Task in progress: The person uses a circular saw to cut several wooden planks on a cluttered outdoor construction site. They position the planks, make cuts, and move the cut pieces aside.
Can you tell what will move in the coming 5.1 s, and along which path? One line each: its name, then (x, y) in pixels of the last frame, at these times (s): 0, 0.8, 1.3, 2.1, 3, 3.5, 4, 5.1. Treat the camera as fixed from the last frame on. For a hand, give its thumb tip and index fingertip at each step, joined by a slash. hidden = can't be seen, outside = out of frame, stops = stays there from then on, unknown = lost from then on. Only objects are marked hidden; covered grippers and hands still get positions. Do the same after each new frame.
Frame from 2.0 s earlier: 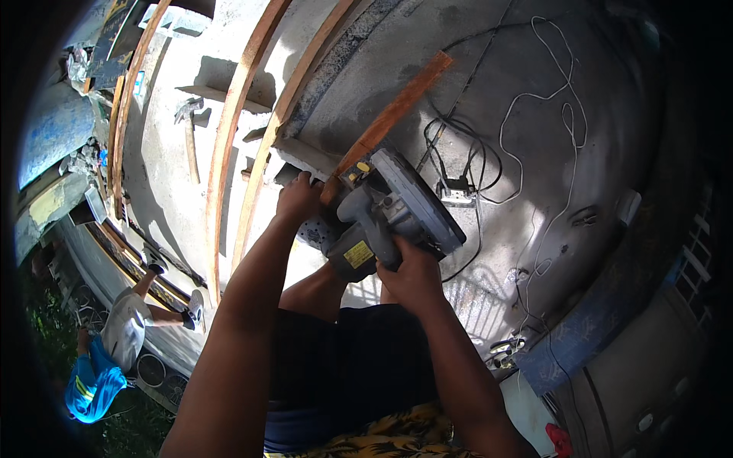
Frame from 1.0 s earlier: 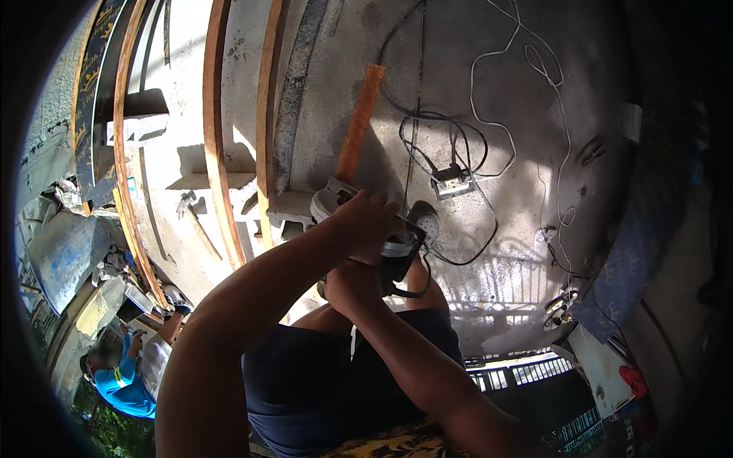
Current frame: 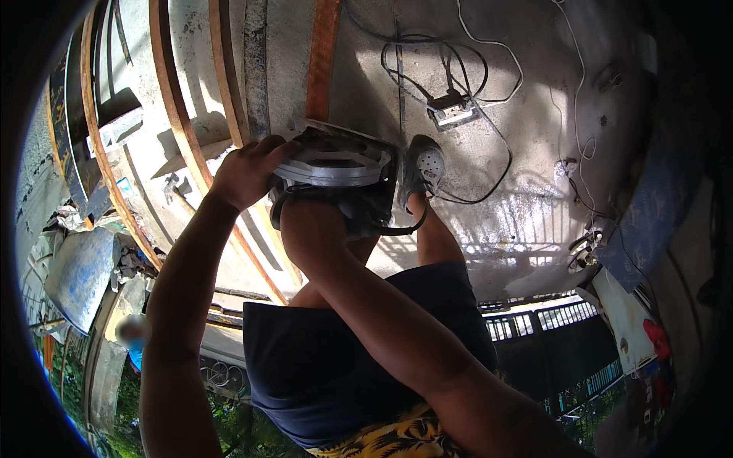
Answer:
left hand: (277, 171)/(295, 142) (285, 167)/(305, 140) (287, 172)/(309, 145) (287, 168)/(307, 139) (287, 168)/(306, 141) (293, 168)/(312, 141) (294, 164)/(312, 138) (297, 169)/(311, 141)
right hand: (292, 220)/(295, 219) (303, 218)/(306, 215) (305, 221)/(307, 218) (304, 217)/(307, 214) stops

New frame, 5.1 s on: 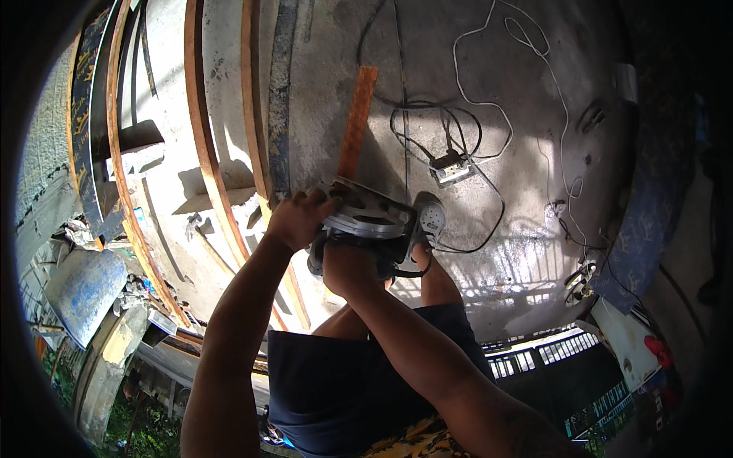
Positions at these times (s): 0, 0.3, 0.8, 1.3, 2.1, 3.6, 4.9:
circular saw: (364, 229) (365, 228) (364, 225) (360, 224) (351, 217) (424, 210) (357, 235)
orange-tan wooden plank piece: hidden hidden hidden hidden hidden (338, 197) (335, 169)
left hand: (323, 223)/(336, 199) (320, 221)/(338, 198) (324, 218)/(337, 198) (319, 214)/(334, 195) (312, 213)/(336, 186) (340, 208)/(318, 200) (327, 221)/(309, 182)
right hand: (332, 264)/(334, 260) (333, 264)/(335, 259) (333, 264)/(336, 254) (332, 261)/(333, 251) (333, 264)/(331, 247) (436, 255)/(436, 233) (353, 285)/(354, 268)

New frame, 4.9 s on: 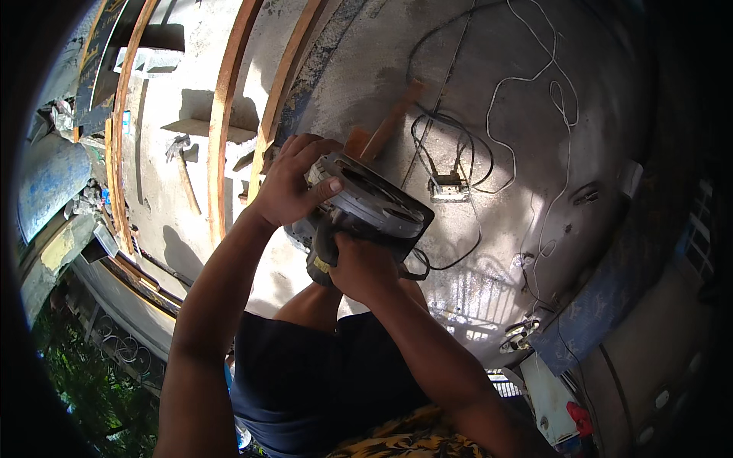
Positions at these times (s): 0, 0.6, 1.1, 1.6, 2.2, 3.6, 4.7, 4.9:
circular saw: (361, 215) (356, 221) (352, 216) (348, 209) stops
left hand: (343, 189)/(337, 145) (360, 233)/(384, 197) (302, 213)/(340, 182) (303, 185)/(327, 168) (305, 186)/(326, 168) (308, 189)/(332, 172) (310, 196)/(333, 176) (311, 195)/(334, 175)
right hand: (334, 264)/(340, 247) (317, 247)/(317, 246) (313, 251)/(313, 246) (307, 234)/(307, 235) (301, 240)/(302, 237) (304, 236)/(307, 235) (311, 240)/(313, 236) (310, 240)/(313, 236)

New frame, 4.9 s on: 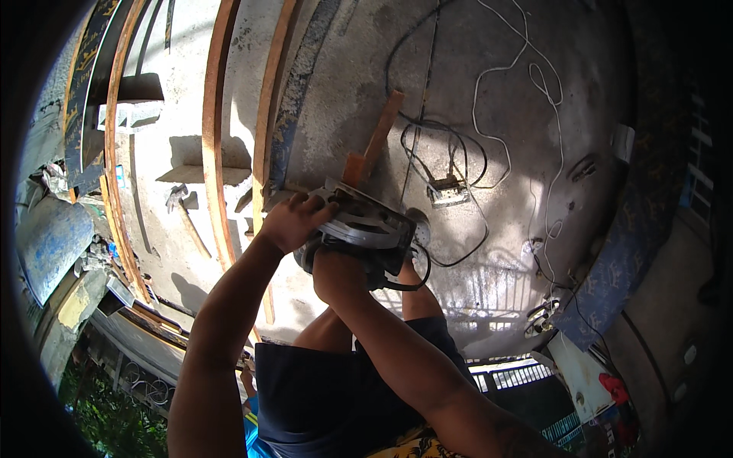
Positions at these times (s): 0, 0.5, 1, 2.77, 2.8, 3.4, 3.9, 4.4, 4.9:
circular saw: (357, 235) (357, 229) (357, 229) (386, 222) (394, 219) (502, 247) (514, 218) (504, 213) (502, 217)
orange-tan wooden plank piece: (353, 169) (353, 169) (353, 169) (353, 169) (353, 169) (353, 169) (353, 169) (353, 169) (341, 223)
left hand: (316, 227)/(335, 204) (316, 218)/(334, 199) (313, 213)/(334, 194) (317, 219)/(324, 168) (314, 221)/(305, 160) (258, 326)/(244, 316) (215, 331)/(203, 319) (283, 298)/(262, 280) (339, 252)/(317, 238)
right hand: (323, 270)/(325, 266) (326, 265)/(328, 260) (327, 265)/(328, 257) (374, 266)/(374, 244) (389, 266)/(390, 243) (495, 264)/(500, 256) (507, 228)/(515, 220) (493, 237)/(503, 227) (447, 211)/(457, 206)

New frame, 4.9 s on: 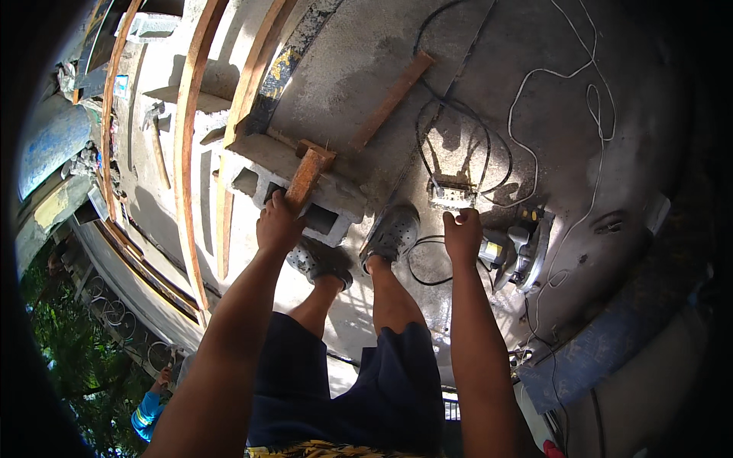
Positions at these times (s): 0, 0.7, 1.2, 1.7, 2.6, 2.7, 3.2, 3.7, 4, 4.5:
reddish-brown wooden plank piece: (392, 100) (406, 142) (512, 263) (319, 319) (165, 320) (157, 315) (148, 310) (138, 300) (141, 289) (141, 274)
orange-tan wooden plank piece: (302, 183) (258, 250) (327, 423) (336, 415) (205, 369) (190, 358) (168, 312) (167, 302) (168, 301) (162, 285)
left hand: (302, 220)/(281, 196) (261, 266)/(259, 249) (326, 431)/(320, 419) (329, 430)/(330, 420) (189, 391)/(196, 386) (174, 383)/(180, 379) (148, 337)/(155, 333) (146, 325)/(155, 323) (147, 326)/(157, 325) (138, 311)/(149, 311)
right hand: (447, 214)/(462, 214) (413, 174)/(428, 161) (525, 291)/(532, 260) (350, 365)/(356, 320) (173, 359)/(168, 336) (163, 352)/(157, 330) (147, 340)/(145, 323) (134, 325)/(128, 311) (136, 317)/(131, 303) (131, 302)/(127, 289)

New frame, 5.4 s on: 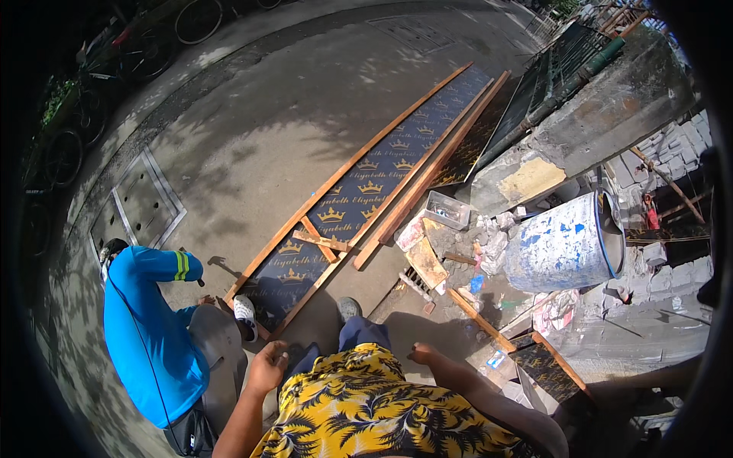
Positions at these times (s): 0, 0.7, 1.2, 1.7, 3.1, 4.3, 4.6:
left hand: (285, 356)/(284, 346) (304, 400)/(306, 384) (302, 428)/(309, 412) (305, 436)/(319, 427) outside (357, 457)/(356, 442) (356, 429)/(343, 425)
right hand: (406, 357)/(414, 348) (380, 432)/(389, 425) outside outside outside outside outside

